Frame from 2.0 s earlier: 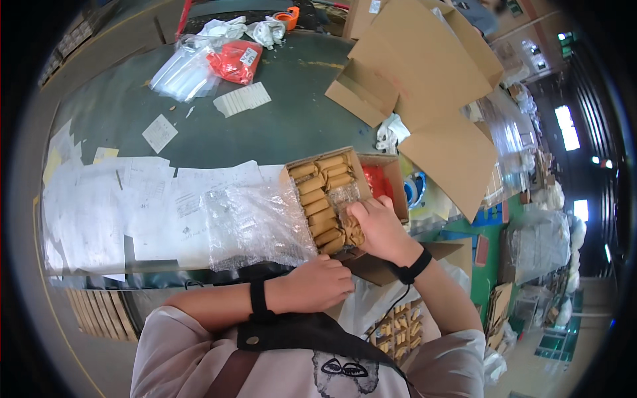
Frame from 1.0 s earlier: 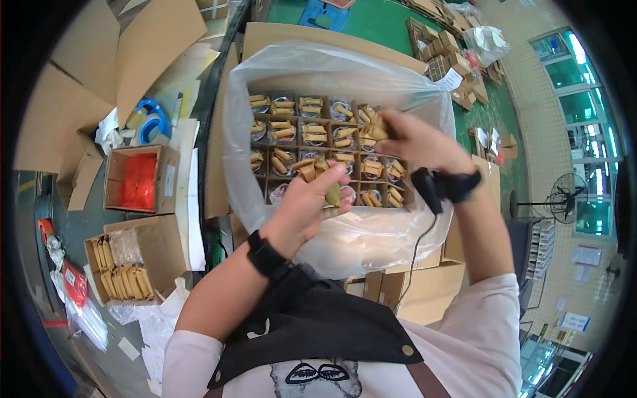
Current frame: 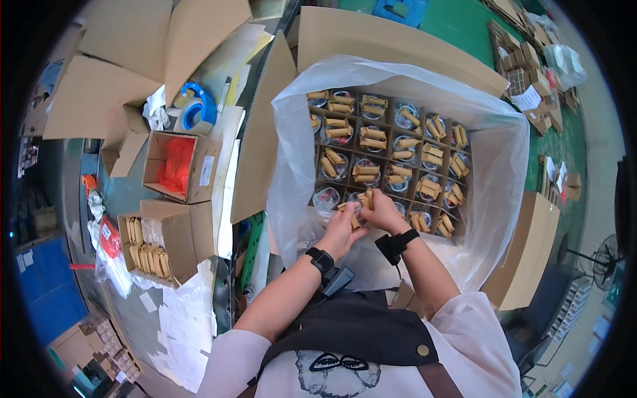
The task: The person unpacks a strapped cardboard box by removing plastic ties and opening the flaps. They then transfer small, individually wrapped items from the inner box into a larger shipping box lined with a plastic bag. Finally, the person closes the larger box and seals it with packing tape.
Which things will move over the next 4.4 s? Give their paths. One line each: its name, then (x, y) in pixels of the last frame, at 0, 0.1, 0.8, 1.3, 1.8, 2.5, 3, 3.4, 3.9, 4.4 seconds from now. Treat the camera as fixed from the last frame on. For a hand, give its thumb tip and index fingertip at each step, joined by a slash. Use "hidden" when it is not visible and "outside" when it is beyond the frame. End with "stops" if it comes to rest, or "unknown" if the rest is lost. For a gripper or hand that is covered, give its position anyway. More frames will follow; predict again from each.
second bunch of brown paper-wrapped items: (133, 231) (133, 231) (144, 218) (148, 219) (242, 269) (266, 228) (295, 211) (321, 197) hidden hidden
translucent plastic liner bag: (396, 171) (396, 171) (396, 171) (396, 171) (396, 171) (396, 171) (396, 171) (386, 173) (395, 150) (406, 146)
left hand: (351, 204)/(360, 207) (351, 211)/(356, 217) (153, 223)/(140, 220) (154, 231)/(136, 214) (241, 279)/(260, 255) (276, 213)/(275, 216) (302, 253)/(300, 239) (301, 226)/(308, 224) (312, 118)/(302, 112) (330, 87)/(334, 75)
right hand: (363, 211)/(372, 198) (366, 202)/(372, 196) (233, 235)/(212, 205) (222, 290)/(208, 267) (228, 312)/(234, 254) (321, 196)/(327, 191) (296, 190)/(302, 179) (337, 264)/(346, 273) (439, 195)/(458, 178) (508, 112)/(520, 102)

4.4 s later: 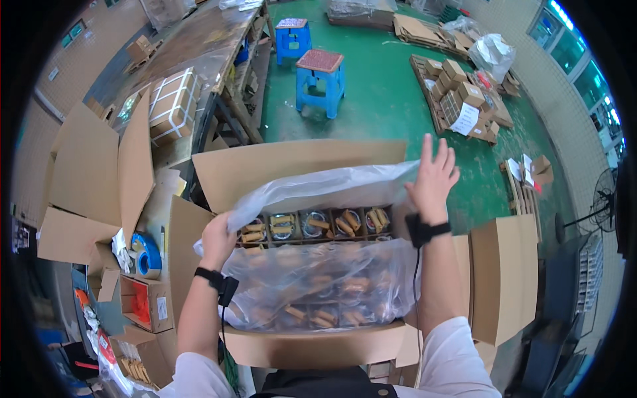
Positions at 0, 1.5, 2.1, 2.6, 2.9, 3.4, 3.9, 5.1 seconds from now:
large cardboard shipping box with dividers: (318, 261) (318, 261) (320, 265) (306, 281) (311, 276) (311, 276) (311, 276) (311, 270)
translucent plastic liner bag: (318, 254) (268, 290) (268, 290) (268, 290) (268, 290) (268, 290) hidden hidden
flat cardboard sheet: (136, 164) (136, 164) (103, 108) (257, 271) (322, 289) (296, 284) (306, 272) (313, 269)
left hand: (232, 225)/(233, 214) (206, 313)/(184, 289) (213, 308)/(194, 284) (177, 296)/(166, 273) (188, 303)/(174, 288) (243, 304)/(226, 281) (264, 297)/(249, 268) (271, 314)/(260, 296)
right hand: (413, 176)/(421, 159) (154, 179)/(168, 164) (204, 146)/(246, 85) (442, 325)/(417, 299) (370, 315)/(353, 303) (342, 320)/(327, 306) (363, 307)/(369, 276) (418, 299)/(410, 287)

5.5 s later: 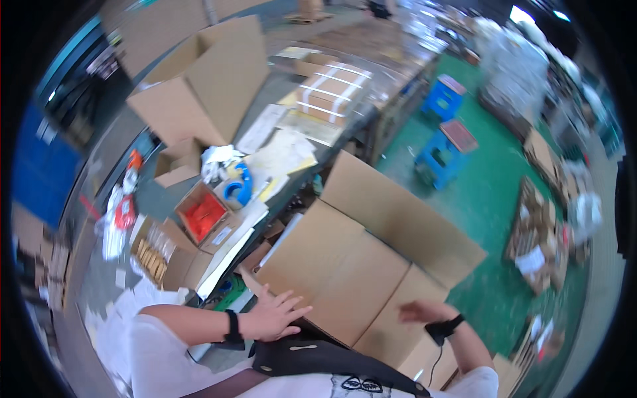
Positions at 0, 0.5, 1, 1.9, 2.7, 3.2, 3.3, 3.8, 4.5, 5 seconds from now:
large cardboard shipping box with dividers: (353, 274) (345, 282) (339, 287) (346, 297) (354, 291) (349, 293) stops
blue tape dispenser: (238, 186) (238, 186) (238, 186) (238, 186) (238, 186) (252, 181) (278, 192) (353, 294) (358, 303) (308, 258)
left hand: (297, 332)/(307, 308) (328, 297)/(336, 280) (318, 276)/(328, 263) (300, 275)/(313, 266) (313, 277)/(319, 270) (310, 275)/(317, 269) (311, 276)/(318, 267) (313, 278)/(320, 268) (352, 289)/(352, 296) (280, 240)/(279, 240)
right hand: (402, 321)/(398, 307) (384, 303)/(389, 289) (388, 275)/(385, 274) (530, 325)/(530, 330) (271, 205)/(271, 208) (270, 198)/(280, 190) (297, 216)/(310, 195) (369, 317)/(371, 297) (373, 320)/(373, 298) (324, 279)/(329, 261)

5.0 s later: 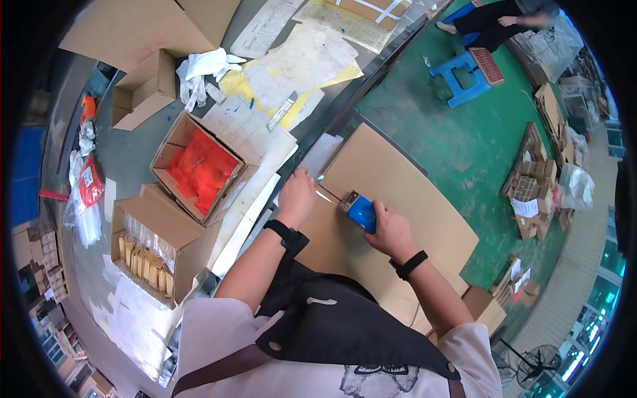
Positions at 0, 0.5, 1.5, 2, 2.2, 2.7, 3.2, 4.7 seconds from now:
large cardboard shipping box with dividers: (373, 224) (374, 225) (373, 228) (373, 228) (373, 228) (373, 228) (373, 228) (391, 231)
blue tape dispenser: (360, 212) (362, 212) (447, 285) (481, 291) (477, 295) (450, 318) (445, 263) hidden
left hand: (309, 176)/(306, 174) (318, 174)/(310, 177) (434, 293)/(439, 280) (439, 288)/(443, 270) (407, 280)/(418, 258) (405, 272)/(417, 259) (438, 282)/(436, 276) (335, 127)/(320, 127)
right hand: (371, 231)/(377, 208) (368, 234)/(379, 206) (442, 283)/(444, 285) (485, 295)/(474, 299) (482, 302)/(471, 301) (460, 326)/(449, 327) (443, 291)/(439, 276) (401, 277)/(385, 271)

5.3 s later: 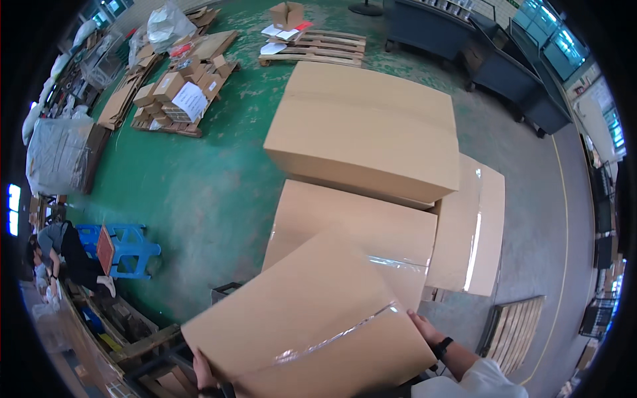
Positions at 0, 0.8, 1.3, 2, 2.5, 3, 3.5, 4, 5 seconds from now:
large cardboard shipping box with dividers: (309, 333) (364, 252) (370, 263) stops
closed large cardboard box: (363, 129) (363, 129) (363, 129) (363, 129) (363, 129) (363, 129) (363, 129) (373, 135) (342, 115)
left hand: (195, 347)/(205, 346) (274, 292)/(254, 273) (350, 384)/(338, 364) (520, 276)/(515, 271) (502, 203)/(495, 207) (464, 159)/(453, 171) (425, 166)/(426, 181) (446, 152)/(444, 157) (423, 111)/(413, 112)
right hand: (411, 310)/(400, 318) (436, 307)/(445, 292) unknown

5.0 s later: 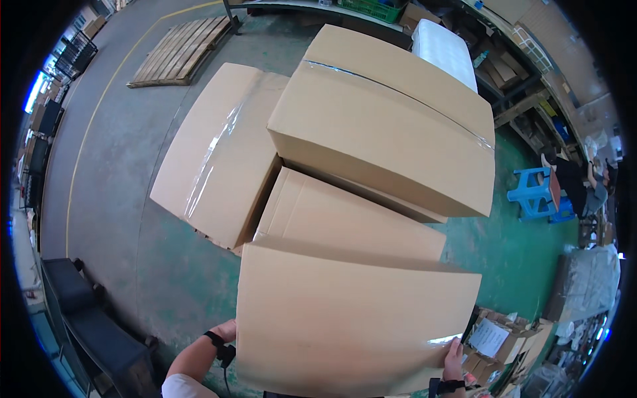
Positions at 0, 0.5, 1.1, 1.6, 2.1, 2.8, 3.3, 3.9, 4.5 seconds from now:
closed large cardboard box: (353, 318) (353, 318) (481, 320) (550, 268) (557, 163) (502, 65) (456, 42) (458, 41) (454, 49)
left hand: (249, 317)/(258, 317) (248, 323)/(257, 319) (405, 324)/(398, 315) (541, 242)/(525, 255) (544, 122)/(537, 142) (497, 87)/(493, 94) (455, 74)/(460, 86) (470, 89)/(455, 91) (484, 298)/(484, 295)
right hand: (456, 341)/(452, 340) (466, 323)/(453, 326) (511, 322)/(499, 323) (560, 308)/(555, 311) (585, 217)/(578, 224) (512, 44)/(511, 51) (469, 35)/(463, 27) (477, 79)/(466, 62) (518, 148)/(516, 146)

